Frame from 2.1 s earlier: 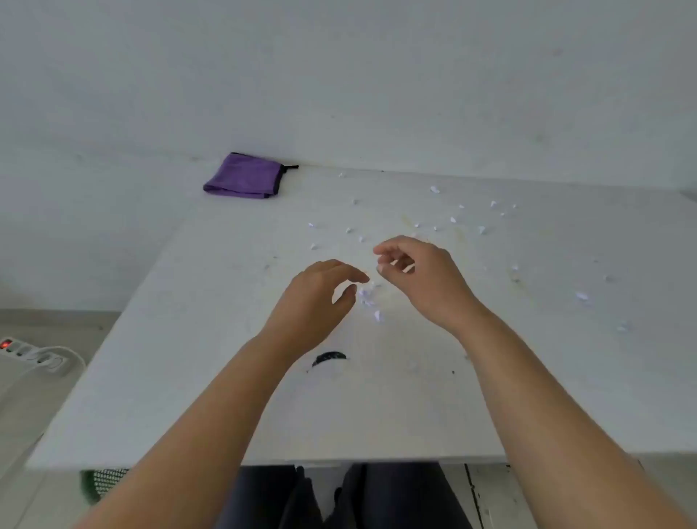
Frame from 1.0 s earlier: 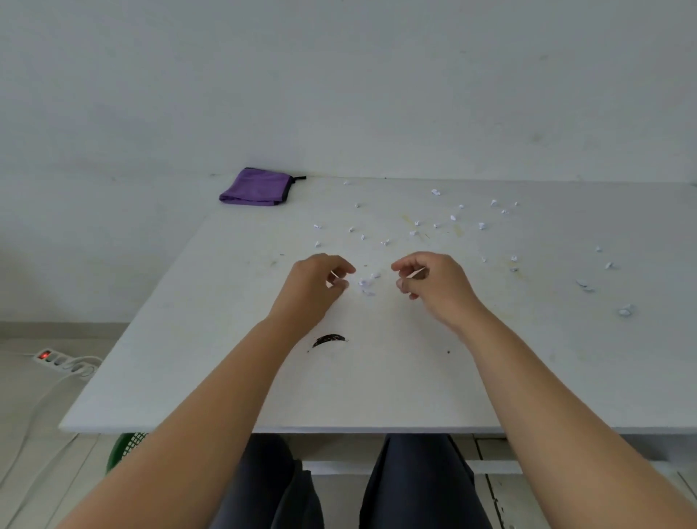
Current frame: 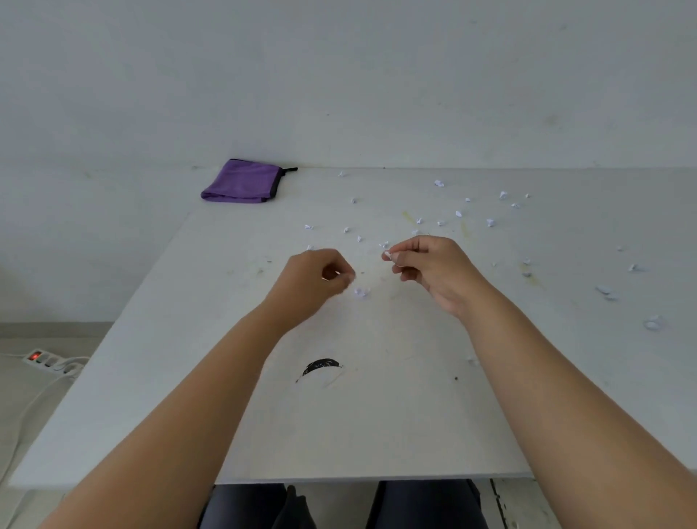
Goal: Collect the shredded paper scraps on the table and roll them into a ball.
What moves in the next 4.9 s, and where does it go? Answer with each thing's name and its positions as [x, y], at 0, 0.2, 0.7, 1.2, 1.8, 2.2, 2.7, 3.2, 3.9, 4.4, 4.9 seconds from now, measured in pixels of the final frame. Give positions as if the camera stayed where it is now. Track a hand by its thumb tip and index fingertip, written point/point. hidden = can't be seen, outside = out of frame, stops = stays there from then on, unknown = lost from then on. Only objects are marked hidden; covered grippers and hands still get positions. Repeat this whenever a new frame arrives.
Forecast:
bunch of white paper scraps: [360, 292] [360, 292] [358, 289] [261, 297] [248, 311] [252, 321] [247, 325] stops
left hand: [348, 277]/[351, 281] [346, 273]/[358, 270] [351, 283]/[363, 284] [253, 295]/[256, 294] [246, 309]/[244, 305] [243, 320]/[245, 313] [244, 304]/[257, 297] [451, 355]/[458, 346] [390, 278]/[400, 277] [377, 232]/[398, 228] [312, 215]/[315, 212]
right hand: [393, 258]/[389, 256] [398, 263]/[399, 254] [390, 284]/[380, 280] [279, 298]/[269, 293] [257, 312]/[254, 302] [263, 326]/[253, 312] [302, 300]/[278, 283] [494, 338]/[471, 322] [450, 280]/[435, 264] [425, 246]/[415, 231] [376, 223]/[357, 217]

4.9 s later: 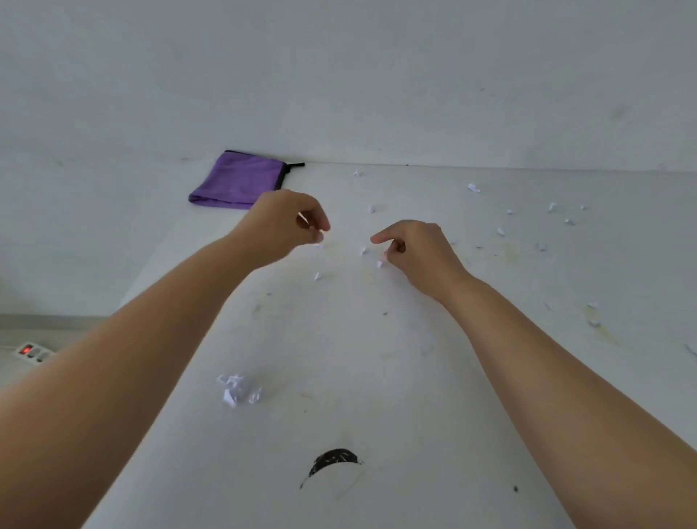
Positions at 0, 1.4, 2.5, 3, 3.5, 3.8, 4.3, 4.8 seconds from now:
left hand: [321, 236]/[326, 232] [312, 248]/[317, 246] [227, 363]/[245, 360] [195, 367]/[222, 348] [212, 400]/[244, 365] [215, 398]/[239, 340] [423, 343]/[458, 333] [669, 387]/[694, 383]
right hand: [401, 246]/[376, 236] [353, 261]/[345, 254] [267, 368]/[245, 367] [272, 371]/[243, 366] [270, 382]/[246, 367] [270, 374]/[246, 358] [492, 336]/[479, 325] outside

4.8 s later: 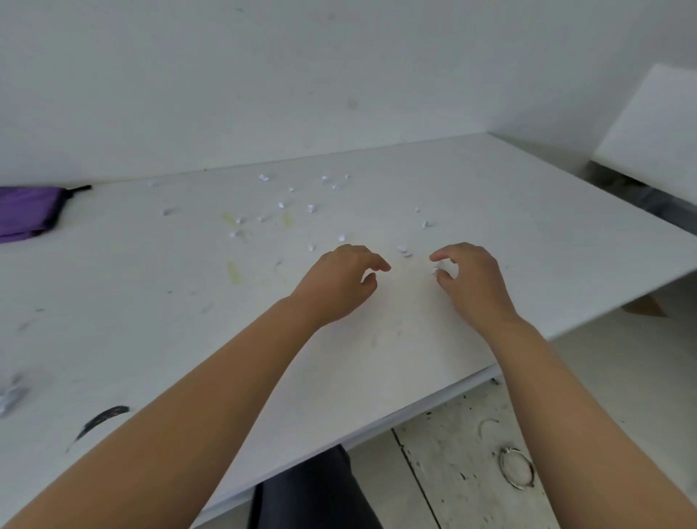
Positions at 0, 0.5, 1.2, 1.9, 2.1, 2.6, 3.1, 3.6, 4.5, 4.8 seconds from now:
crumpled white paper scrap: [439, 268] [444, 266] [448, 246] [452, 228] [443, 223] [427, 226] [402, 209] [233, 256] [1, 372] hidden
long white paper scrap: [404, 251] [404, 251] [404, 251] [408, 241] [407, 220] [399, 214] [390, 208] [221, 250] outside hidden
left hand: [370, 273]/[388, 266] [446, 269]/[432, 251] [368, 236]/[370, 233] [403, 237]/[407, 238] [405, 218]/[406, 217] [410, 207]/[419, 211] [393, 209]/[391, 210] [217, 248]/[220, 248] outside outside
right hand: [441, 270]/[431, 258] [450, 262]/[439, 261] [422, 240]/[408, 237] [448, 219]/[448, 227] [444, 220]/[441, 220] [436, 226]/[425, 227] [401, 211]/[399, 212] [229, 254]/[219, 252] [23, 366]/[3, 367] [18, 362]/[8, 363]

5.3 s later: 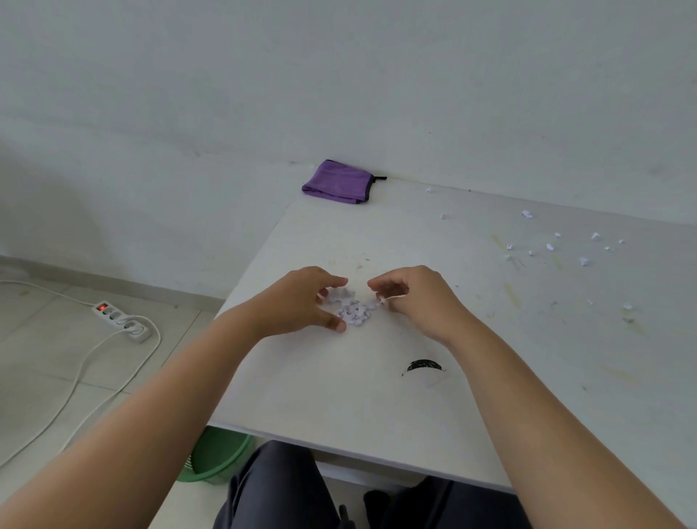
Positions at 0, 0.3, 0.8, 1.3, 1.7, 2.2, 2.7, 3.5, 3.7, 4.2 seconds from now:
left hand: [347, 326]/[348, 280] [351, 325]/[353, 287] [373, 296]/[376, 281] [498, 256]/[504, 259] [505, 252]/[510, 256] [511, 242]/[519, 233] [548, 280]/[550, 277] [555, 291]/[567, 294] [597, 294]/[614, 298] [625, 306]/[637, 311]
right hand: [394, 301]/[369, 284] [386, 305]/[366, 286] [405, 293]/[390, 274] [546, 264]/[535, 255] [540, 249]/[528, 240] [556, 248]/[546, 238] [610, 297]/[594, 282] [662, 300]/[651, 287] [653, 306]/[638, 296] [655, 306]/[634, 302]

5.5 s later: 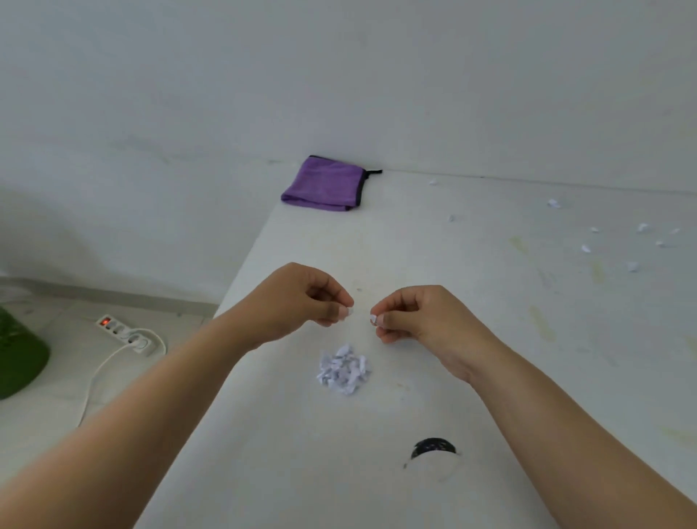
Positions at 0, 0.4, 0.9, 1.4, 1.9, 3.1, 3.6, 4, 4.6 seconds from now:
left hand: [344, 314]/[350, 308] [349, 344]/[357, 339] [340, 339]/[346, 331] [331, 330]/[358, 342] [398, 265]/[403, 269] [414, 192]/[421, 184] [557, 218]/[558, 214] [581, 240]/[586, 246] [555, 201]/[554, 203]
right hand: [378, 321]/[372, 318] [365, 344]/[348, 348] [377, 347]/[353, 337] [374, 340]/[356, 301] [436, 266]/[428, 251] [451, 178]/[442, 180] [595, 215]/[587, 210] [606, 225]/[596, 220] [633, 225]/[623, 218]

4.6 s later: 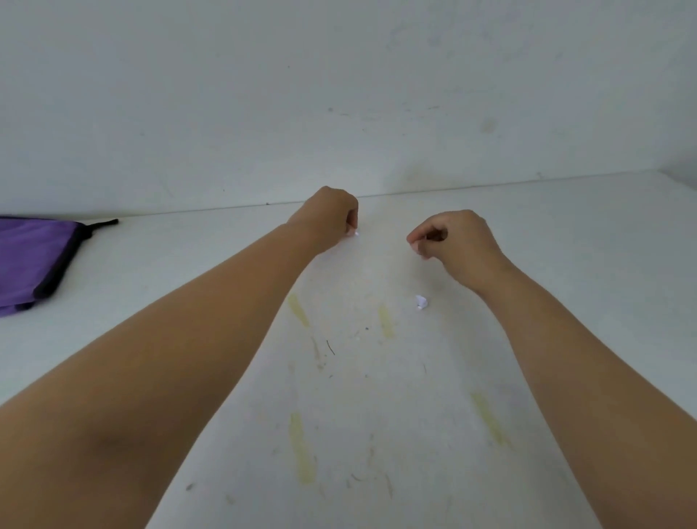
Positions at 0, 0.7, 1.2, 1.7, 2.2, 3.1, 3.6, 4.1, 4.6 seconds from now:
small white paper scrap: [353, 231] [353, 262] [276, 322] outside outside hidden hidden hidden hidden
small white paper scrap: [420, 302] [421, 304] [328, 329] outside outside hidden hidden hidden hidden
left hand: [346, 225]/[348, 227] [351, 265]/[358, 257] [272, 335]/[280, 320] outside outside outside outside [31, 485]/[67, 463] [354, 312]/[372, 303]
right hand: [421, 246]/[408, 241] [439, 299]/[414, 304] [329, 333]/[326, 321] outside outside outside outside [130, 456]/[111, 438] [433, 301]/[421, 286]

